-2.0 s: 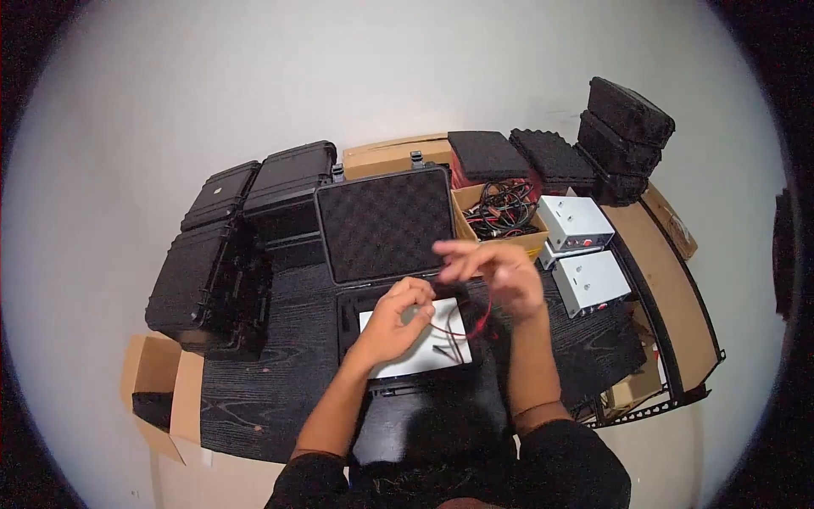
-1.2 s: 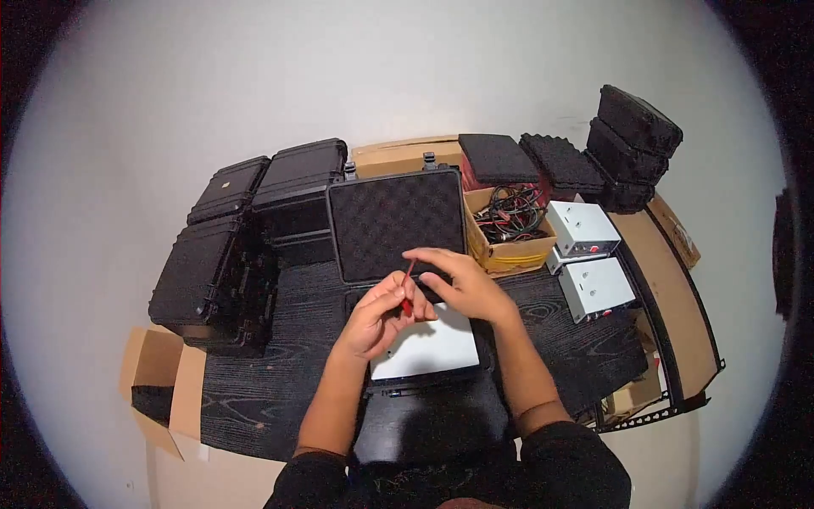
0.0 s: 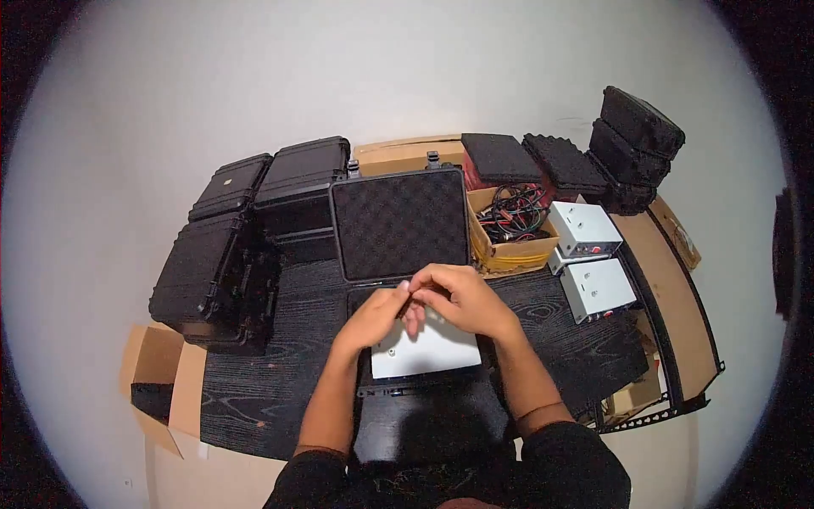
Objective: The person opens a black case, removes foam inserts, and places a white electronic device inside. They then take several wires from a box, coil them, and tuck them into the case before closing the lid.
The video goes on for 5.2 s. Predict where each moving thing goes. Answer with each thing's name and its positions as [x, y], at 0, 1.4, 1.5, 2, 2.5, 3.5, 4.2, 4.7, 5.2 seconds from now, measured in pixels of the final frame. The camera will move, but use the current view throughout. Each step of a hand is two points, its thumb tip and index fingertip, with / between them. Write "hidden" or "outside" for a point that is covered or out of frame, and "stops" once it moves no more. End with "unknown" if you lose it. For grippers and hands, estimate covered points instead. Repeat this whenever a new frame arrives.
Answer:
red and black test lead: [410, 300] [413, 291] [413, 295] [406, 330] [391, 294] [369, 276] [356, 274] [400, 288] [400, 316]
left hand: [407, 283]/[422, 314] [411, 293]/[413, 305] [414, 303]/[416, 318] [413, 319]/[415, 348] [370, 271]/[382, 305] [340, 272]/[359, 301] [337, 269]/[361, 260] [405, 294]/[409, 294] [402, 306]/[418, 323]
right hand: [419, 295]/[416, 284] [422, 293]/[425, 305] [423, 293]/[425, 296] [427, 306]/[429, 301] [413, 288]/[407, 277] [417, 288]/[417, 291] [414, 279]/[417, 286] [417, 284]/[411, 297] [426, 295]/[424, 285]

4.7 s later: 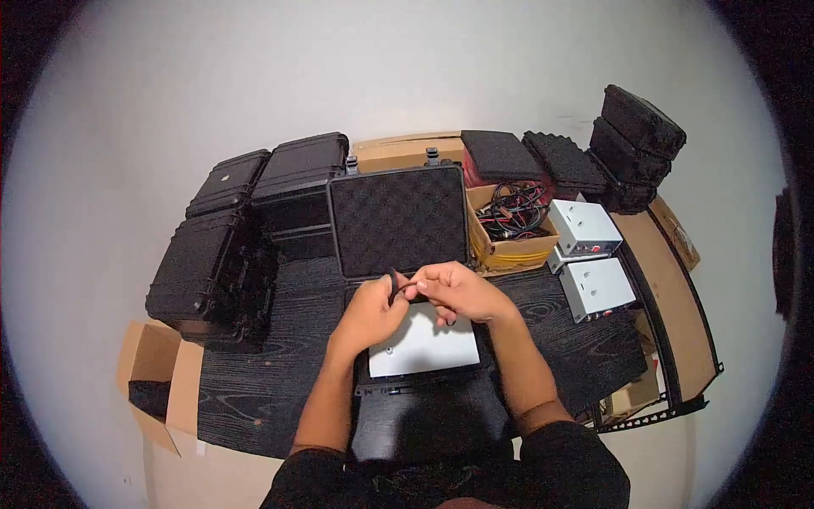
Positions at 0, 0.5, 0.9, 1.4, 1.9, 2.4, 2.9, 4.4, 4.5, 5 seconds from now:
red and black test lead: [398, 286] [398, 314] [403, 337] [396, 296] [338, 262] [393, 275] [399, 328] [386, 310] [388, 319] [383, 309]
left hand: [403, 292]/[407, 292] [400, 305]/[416, 322] [420, 318]/[418, 344] [365, 277]/[376, 315] [303, 261]/[320, 273] [399, 274]/[408, 275] [409, 313]/[409, 346] [379, 258]/[409, 263] [398, 270]/[424, 285] [369, 254]/[413, 282]
right hand: [415, 282]/[409, 295] [425, 294]/[422, 283] [426, 317]/[429, 312] [419, 287]/[416, 289] [436, 268]/[431, 273] [409, 302]/[410, 312] [425, 308]/[426, 301] [403, 321]/[391, 308] [403, 316]/[401, 303] [403, 328]/[398, 304]

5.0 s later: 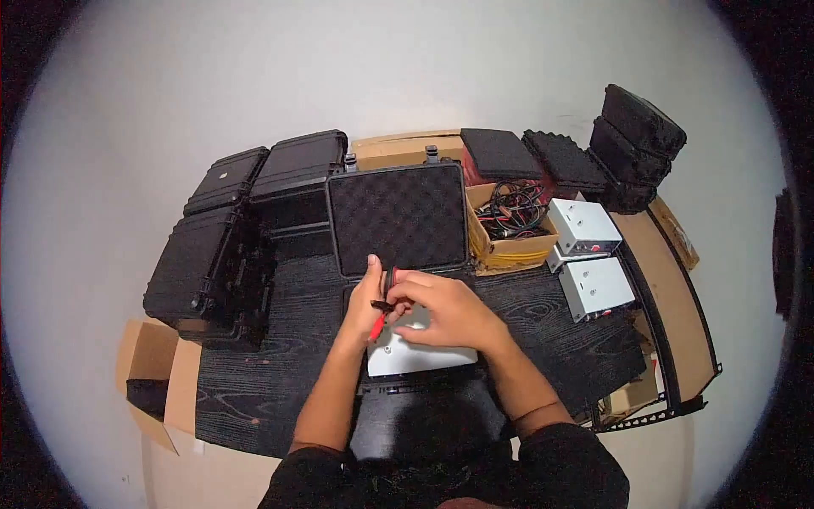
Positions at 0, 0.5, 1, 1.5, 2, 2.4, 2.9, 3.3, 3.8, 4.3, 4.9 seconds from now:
red and black test lead: [382, 308] [397, 299] [398, 317] [406, 304] [362, 313] [347, 345] [346, 347] [350, 349] [354, 349] [359, 349] [364, 345]
left hand: [368, 253]/[412, 281] [373, 261]/[416, 316] [385, 268]/[423, 323] [403, 273]/[417, 302] [353, 326]/[356, 307] [349, 360]/[339, 340] [340, 360]/[328, 349] [350, 362]/[335, 353] [355, 368]/[344, 356] [354, 370]/[347, 358] [361, 367]/[356, 360]
right hand: [402, 328]/[396, 303] [394, 307]/[394, 264] [411, 325]/[394, 300] [416, 314]/[407, 297] [373, 320]/[365, 306] [358, 347]/[344, 335] [360, 335]/[338, 322] [353, 340]/[341, 332] [364, 336]/[348, 333] [370, 333]/[350, 333] [372, 336]/[357, 332]

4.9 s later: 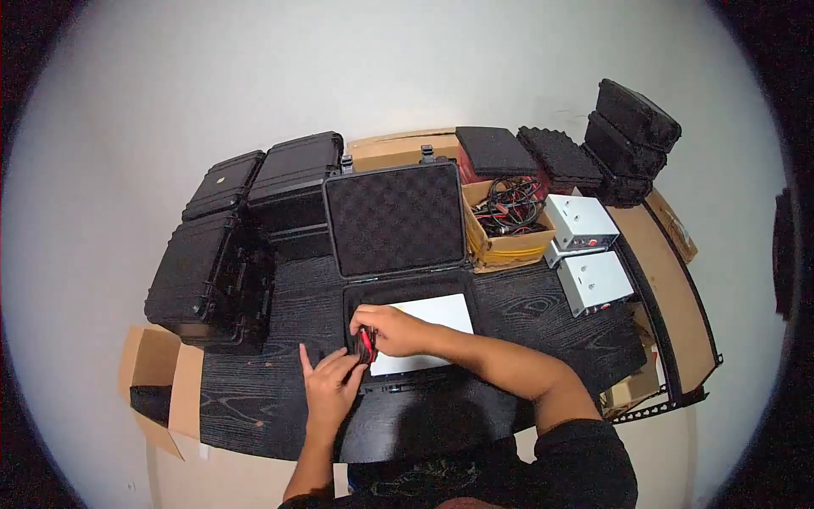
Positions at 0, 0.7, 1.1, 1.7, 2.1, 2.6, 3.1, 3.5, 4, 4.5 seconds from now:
red and black test lead: [365, 345] [350, 352] [349, 353] [348, 353] [349, 356] [352, 357] [351, 352] [361, 351] [354, 355] hidden
left hand: [362, 367]/[358, 360] [366, 364]/[340, 338] [361, 367]/[344, 344] [358, 372]/[340, 346] [352, 371]/[340, 347] [363, 363]/[350, 339] [356, 365]/[353, 336] [362, 363]/[353, 339] [351, 357]/[349, 335] [356, 365]/[357, 327]
right hand: [373, 335]/[358, 332] [360, 342]/[349, 327] [360, 338]/[351, 335] [355, 342]/[349, 331] [354, 361]/[353, 339] [359, 346]/[357, 334] [365, 337]/[365, 331] [367, 343]/[369, 338] [362, 345]/[357, 339] [395, 299]/[390, 285]

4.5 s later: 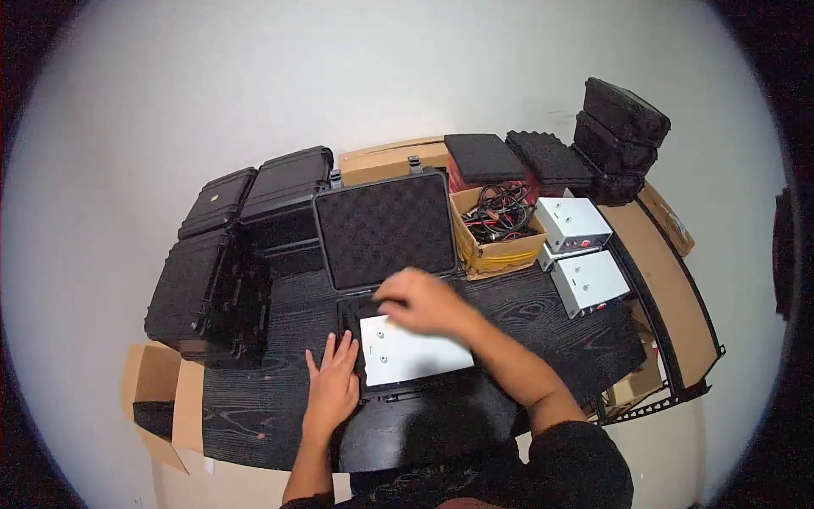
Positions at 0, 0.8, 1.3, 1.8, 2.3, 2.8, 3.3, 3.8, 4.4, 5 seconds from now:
black cable: [501, 200] [502, 188] [486, 201] [462, 281] [485, 298] [482, 266] [430, 330] [399, 315] [387, 308] [358, 309]
left hand: [352, 375]/[351, 339] [395, 363]/[379, 321] [432, 336]/[423, 295] [449, 297]/[449, 276] [476, 344]/[483, 329] [444, 325]/[439, 278] [412, 319]/[435, 308] [391, 290]/[389, 255] [378, 305]/[416, 303] [329, 275]/[322, 245]
right hand: [386, 310]/[381, 297] [527, 166]/[523, 168] [526, 177]/[513, 179] [476, 309]/[470, 301] [477, 237]/[477, 228] [511, 229]/[510, 209] [427, 306]/[411, 292] [441, 334]/[440, 324] [417, 310]/[416, 310] [422, 320]/[423, 312]

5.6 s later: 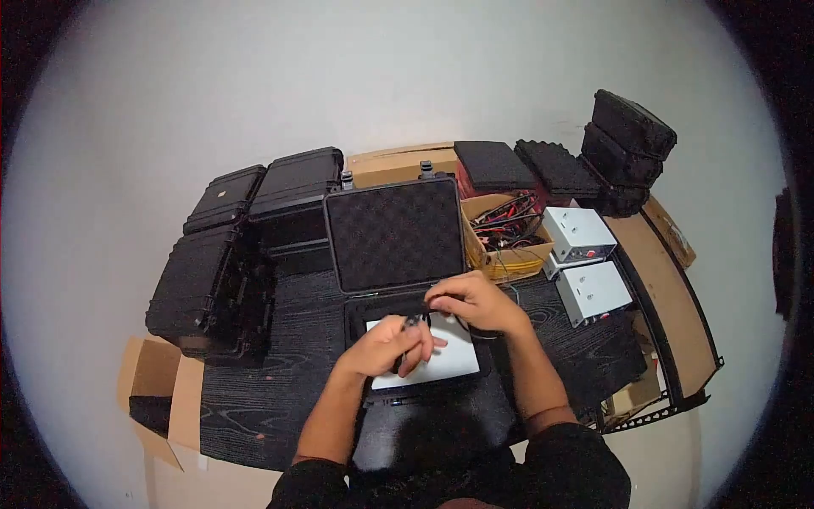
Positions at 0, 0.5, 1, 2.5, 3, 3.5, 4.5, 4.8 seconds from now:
black cable: [417, 323] [361, 305] [421, 320] [377, 307] [344, 305] [347, 307] [353, 308] [358, 304]
left hand: [415, 319]/[425, 355] [350, 283]/[379, 274] [417, 313]/[431, 348] [377, 291]/[386, 312] [350, 317]/[345, 306] [350, 311]/[344, 306] [355, 313]/[349, 293] [356, 315]/[351, 303]
right hand: [433, 305]/[433, 302] [431, 323]/[434, 311] [431, 300]/[431, 300] [392, 298]/[374, 285] [351, 307]/[343, 296] [356, 313]/[348, 300] [360, 317]/[354, 305] [363, 313]/[354, 299]

